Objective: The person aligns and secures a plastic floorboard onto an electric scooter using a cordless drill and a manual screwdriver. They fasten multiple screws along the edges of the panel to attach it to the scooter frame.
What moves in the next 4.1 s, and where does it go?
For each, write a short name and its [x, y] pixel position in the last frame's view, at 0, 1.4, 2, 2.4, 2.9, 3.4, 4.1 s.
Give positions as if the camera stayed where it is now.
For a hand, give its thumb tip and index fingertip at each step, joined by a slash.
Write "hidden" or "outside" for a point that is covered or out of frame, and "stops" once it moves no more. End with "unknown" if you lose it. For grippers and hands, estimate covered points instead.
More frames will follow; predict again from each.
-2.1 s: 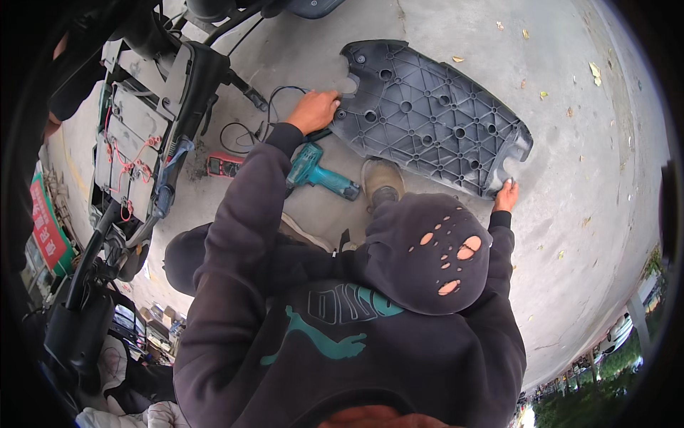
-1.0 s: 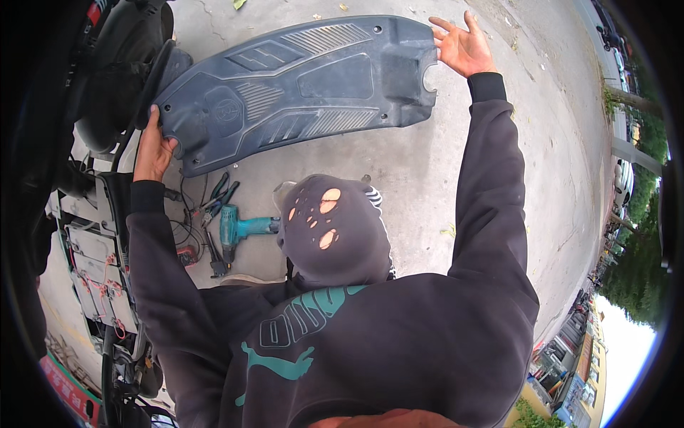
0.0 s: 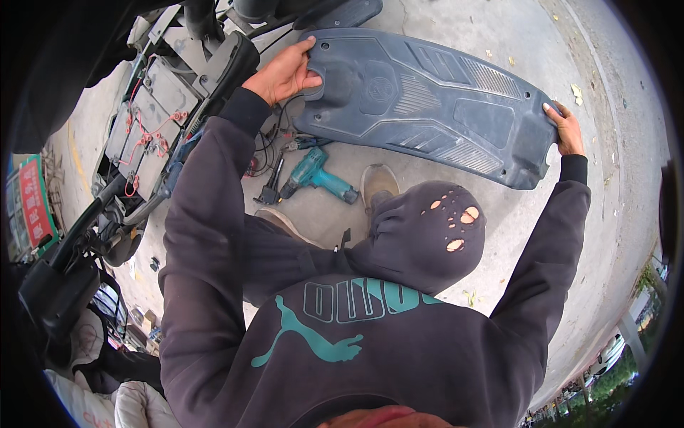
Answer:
gray plastic scooter floorboard: [433, 105] [394, 98] [377, 102] [246, 133] [149, 174] [110, 159] [138, 120]
left hand: [315, 38]/[330, 51] [241, 78]/[255, 68] [211, 122]/[240, 89] [145, 177]/[145, 159] [109, 268]/[107, 256] [93, 275]/[86, 268] [95, 196]/[98, 208]
right hand: [542, 103]/[544, 101] [533, 89]/[532, 85] [529, 78]/[527, 71] [443, 42]/[442, 30] [278, 88]/[280, 70] [218, 33]/[231, 22] [234, 19]/outside

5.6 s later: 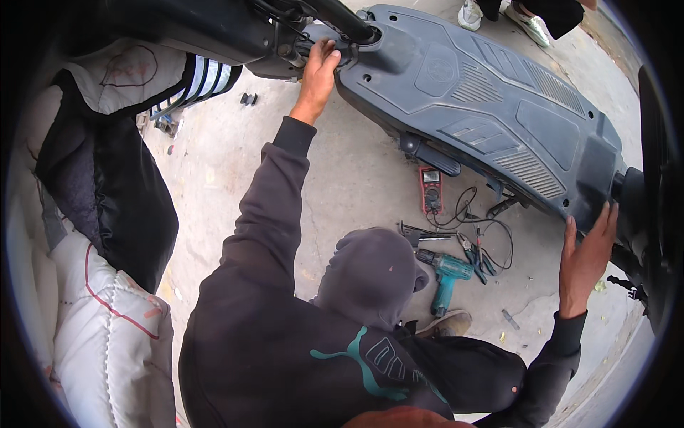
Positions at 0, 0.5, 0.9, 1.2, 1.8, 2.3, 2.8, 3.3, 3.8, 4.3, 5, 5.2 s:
gray plastic scooter floorboard: [500, 107] [481, 96] [468, 78] [466, 68] [470, 68] [467, 68] [469, 68] [470, 74] [468, 76] [460, 74] [453, 82] [450, 78]
left hand: [333, 54]/[326, 42] [356, 59]/[347, 38] [344, 55]/[342, 42] [352, 60]/[340, 36] [348, 51]/[332, 40] [351, 56]/[335, 37] [349, 56]/[335, 36] [352, 56]/[345, 36] [356, 59]/[347, 36] [367, 70]/[352, 38] [363, 75]/[345, 54] [364, 72]/[345, 53]
right hand: [573, 213]/[600, 197] [387, 65]/[395, 22] [374, 69]/[388, 24] [375, 69]/[383, 22] [381, 68]/[392, 26] [375, 71]/[389, 26] [373, 70]/[386, 24] [381, 10]/[402, 15] [381, 16]/[405, 21] [388, 8]/[407, 17] [407, 9]/[427, 22] [399, 6]/[418, 17]

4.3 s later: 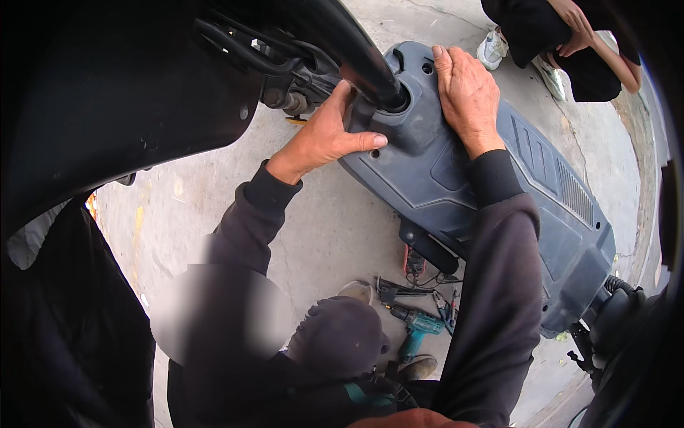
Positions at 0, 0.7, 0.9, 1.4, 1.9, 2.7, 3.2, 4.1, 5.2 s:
teal cordless drill: [421, 324] [421, 324] [421, 324] [421, 324] [421, 324] [421, 324] [421, 324] [400, 322] [401, 338]
left hand: [389, 142]/[375, 78] [383, 147]/[360, 99] [384, 141]/[361, 97] [396, 140]/[374, 80] [380, 123]/[352, 73] [528, 186]/[531, 160] [530, 182]/[545, 153] [388, 326]/[407, 308] [489, 318]/[493, 314]
right hand: [433, 50]/[449, 64] [455, 56]/[471, 75] [445, 47]/[460, 63] [461, 39]/[473, 45] [488, 107]/[534, 94] [534, 212]/[555, 204] outside [419, 357]/[428, 348] [444, 385]/[445, 383]

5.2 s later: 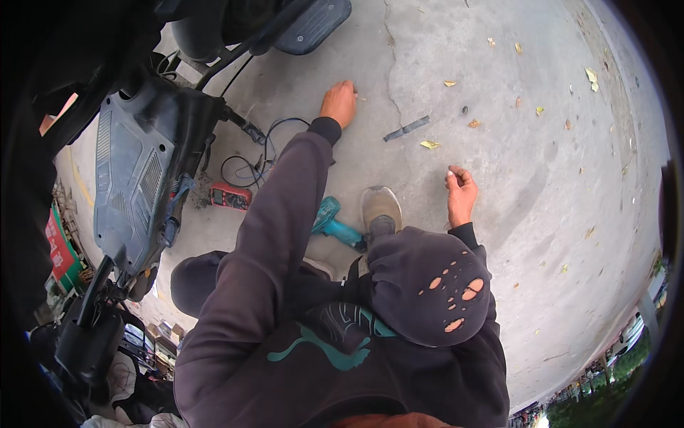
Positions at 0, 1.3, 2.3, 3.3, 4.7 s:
gray plastic scooter floorboard: [130, 171] [130, 171] [130, 171] [130, 171] [151, 156]
teal cordless drill: [331, 219] [328, 209] [246, 124] [200, 205] [98, 216]
left hand: [355, 94]/[351, 88] [268, 174]/[265, 185] [134, 189]/[130, 186] [105, 197]/[111, 204] [140, 258]/[140, 252]
right hand: [449, 173]/[449, 169] [339, 224]/[353, 207] [283, 185]/[272, 150] [203, 199]/[154, 188] [89, 226]/[89, 208]

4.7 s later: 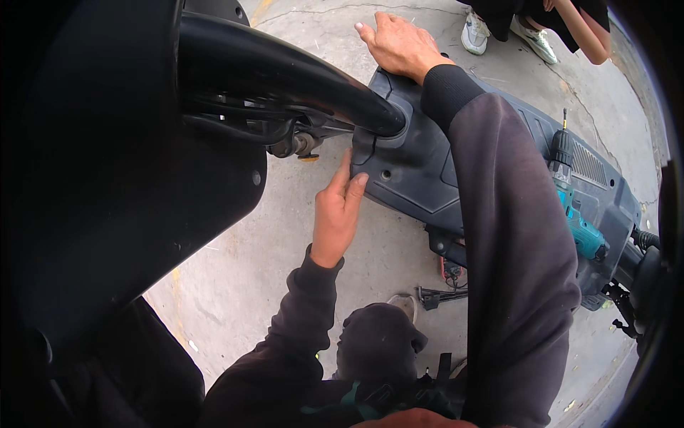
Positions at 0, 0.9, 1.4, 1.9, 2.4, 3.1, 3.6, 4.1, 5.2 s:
teal cordless drill: [569, 203] [569, 203] [569, 203] [531, 310] [578, 347] [569, 382] [565, 375] [563, 374] [586, 355]
small silver screw: hidden hidden hidden hidden hidden [554, 280] [555, 273] [555, 279] [571, 278]
small silver screw: hidden hidden hidden hidden hidden hidden [536, 291] [538, 295] [559, 296]
left hand: [364, 176]/[351, 156] [371, 180]/[348, 154] [341, 191]/[330, 168] [369, 236]/[383, 231] [571, 279]/[568, 275] [556, 273]/[564, 268] [552, 264]/[559, 271] [554, 270]/[561, 275] [568, 276]/[579, 285]
right hand: [360, 23]/[378, 17] [432, 93]/[470, 73] [530, 213]/[539, 165] [525, 313]/[556, 276] [553, 350]/[557, 330] [538, 389]/[548, 360] [535, 384]/[544, 356] [533, 377]/[539, 364] [563, 364]/[569, 354]

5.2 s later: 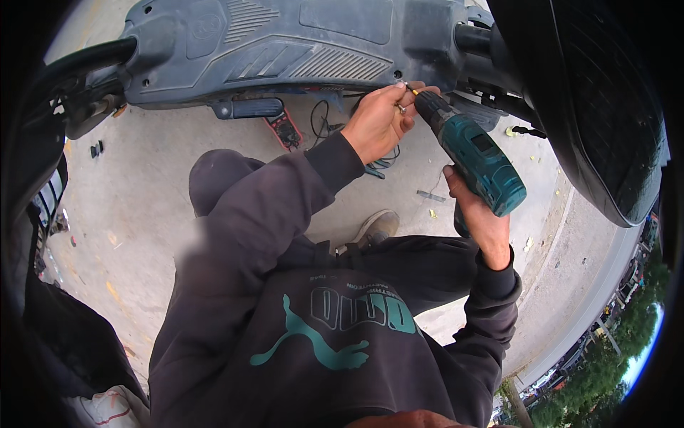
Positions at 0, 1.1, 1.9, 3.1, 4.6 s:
teal cordless drill: [476, 158] [450, 63] [434, 92] [422, 101] [416, 141]
small silver screw: [401, 108] hidden hidden hidden [306, 116]
left hand: [399, 84]/[423, 89] [362, 24]/[382, 32] [406, 13]/[448, 36] [359, 18]/[419, 23] [302, 100]/[325, 116]
right hand: [447, 177]/[452, 166] [449, 92]/[460, 78] [468, 95]/[468, 78] [473, 104]/[483, 103] [362, 155]/[365, 136]

